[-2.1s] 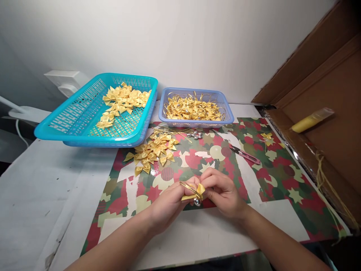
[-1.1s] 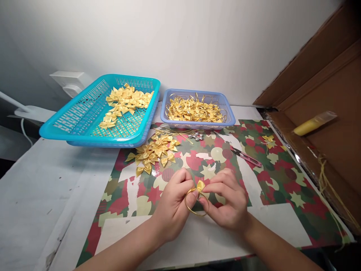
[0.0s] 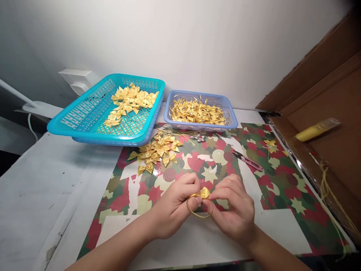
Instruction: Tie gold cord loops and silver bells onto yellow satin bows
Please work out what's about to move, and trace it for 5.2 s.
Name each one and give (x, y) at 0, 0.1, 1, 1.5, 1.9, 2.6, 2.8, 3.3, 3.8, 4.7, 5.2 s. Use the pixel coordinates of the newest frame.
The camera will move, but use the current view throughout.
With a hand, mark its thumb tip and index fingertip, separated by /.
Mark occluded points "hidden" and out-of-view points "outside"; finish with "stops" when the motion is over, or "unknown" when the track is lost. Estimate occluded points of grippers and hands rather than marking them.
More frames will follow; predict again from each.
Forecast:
yellow satin bow with gold cord loop and silver bell: (202, 195) (203, 195) (194, 184) (193, 182) (197, 187) (201, 189) (201, 189) (203, 188) (203, 190) (196, 186) (198, 186)
left hand: (206, 194)/(193, 211) (204, 192)/(196, 212) (193, 180)/(188, 200) (192, 180)/(187, 198) (197, 187)/(193, 203) (199, 194)/(193, 206) (201, 194)/(194, 206) (208, 198)/(197, 208) (205, 195)/(195, 210) (195, 182)/(196, 191) (198, 185)/(196, 197)
right hand: (208, 196)/(210, 202) (208, 197)/(210, 201) (215, 185)/(212, 194) (211, 185)/(212, 190) (197, 195)/(201, 192) (205, 194)/(205, 198) (207, 194)/(205, 198) (207, 193)/(207, 199) (208, 197)/(208, 197) (217, 199)/(212, 203) (211, 191)/(206, 193)

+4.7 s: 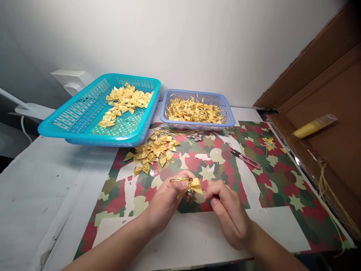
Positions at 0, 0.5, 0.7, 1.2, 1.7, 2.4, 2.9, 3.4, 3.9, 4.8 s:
yellow satin bow with gold cord loop and silver bell: (192, 186) (194, 186) (195, 187) (199, 189) (199, 189) (200, 190) (191, 183) (176, 171) (185, 190) (189, 185)
left hand: (191, 182)/(192, 191) (194, 185)/(192, 197) (195, 185)/(188, 201) (196, 193)/(195, 207) (193, 196)/(194, 205) (197, 196)/(197, 206) (189, 181)/(189, 192) (173, 169)/(176, 176) (181, 190)/(178, 207) (188, 183)/(178, 194)
right hand: (214, 198)/(208, 203) (207, 191)/(202, 193) (214, 185)/(209, 192) (202, 196)/(203, 194) (199, 194)/(202, 198) (202, 190)/(205, 197) (218, 189)/(210, 191) (259, 174)/(264, 184) (219, 163)/(217, 169) (203, 191)/(198, 194)

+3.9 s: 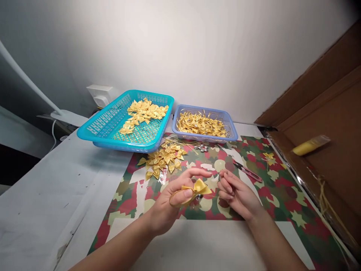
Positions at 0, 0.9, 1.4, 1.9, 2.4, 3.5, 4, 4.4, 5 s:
yellow satin bow with gold cord loop and silver bell: (197, 190) (198, 190) (202, 195) (205, 201) (206, 202) (204, 197) stops
left hand: (196, 189)/(191, 206) (198, 187)/(188, 197) (200, 195)/(189, 212) (203, 202)/(194, 218) (204, 202)/(194, 217) (202, 198)/(190, 202) (202, 198)/(193, 202) stops
right hand: (224, 172)/(222, 177) (210, 196)/(206, 198) (214, 203)/(210, 204) (214, 207)/(212, 212) (213, 209)/(211, 213) (212, 198)/(208, 203) stops

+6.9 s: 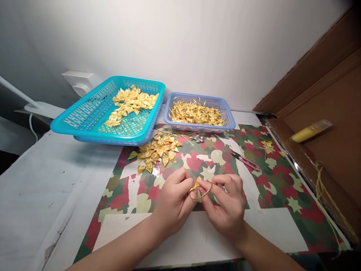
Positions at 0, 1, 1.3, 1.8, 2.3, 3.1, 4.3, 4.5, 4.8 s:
yellow satin bow with gold cord loop and silver bell: (197, 186) (198, 184) (199, 185) (196, 181) (194, 177) (184, 170) (192, 173) (201, 181) (203, 183)
left hand: (195, 185)/(189, 201) (196, 182)/(192, 199) (198, 183)/(195, 200) (195, 179)/(187, 195) (194, 177)/(190, 189) (183, 167)/(184, 183) (191, 173)/(190, 191) (198, 182)/(192, 199) (201, 188)/(195, 202)
right hand: (207, 186)/(200, 182) (210, 190)/(204, 194) (204, 187)/(200, 190) (266, 189)/(264, 192) (312, 171)/(314, 178) (306, 192)/(305, 202) (249, 181)/(250, 192) (229, 176)/(229, 181) (204, 185)/(207, 183)

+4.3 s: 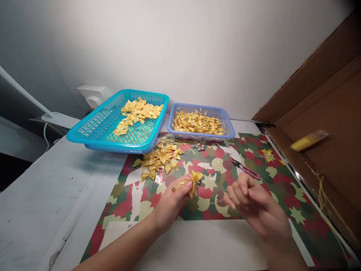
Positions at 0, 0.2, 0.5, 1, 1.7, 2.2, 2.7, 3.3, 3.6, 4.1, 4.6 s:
yellow satin bow with gold cord loop and silver bell: (194, 181) (203, 189) (204, 191) (205, 192) (203, 191) stops
left hand: (193, 181)/(192, 198) (200, 190)/(194, 207) (202, 196)/(197, 210) (203, 192)/(199, 211) (202, 192)/(198, 197) (204, 192)/(197, 189) (199, 191)/(195, 194) (200, 191)/(197, 191) (203, 195)/(198, 193) stops
right hand: (248, 189)/(249, 200) (229, 184)/(229, 189) (205, 192)/(209, 191) (208, 189)/(212, 196) (221, 184)/(220, 182) (210, 194)/(205, 197) (209, 195)/(203, 200) stops

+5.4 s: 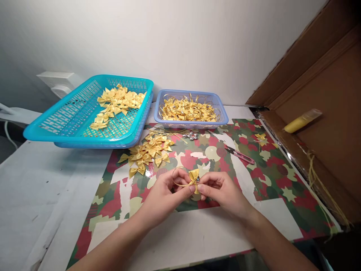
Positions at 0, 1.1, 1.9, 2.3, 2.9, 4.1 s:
left hand: (199, 186)/(190, 185) (197, 182)/(191, 187) (196, 180)/(190, 188) (196, 180)/(190, 189) (198, 182)/(194, 187) (193, 187)/(189, 188)
right hand: (195, 187)/(198, 193) (202, 186)/(199, 191) (204, 188)/(201, 194) (204, 188)/(200, 193) (202, 186)/(201, 192) (196, 186)/(196, 192)

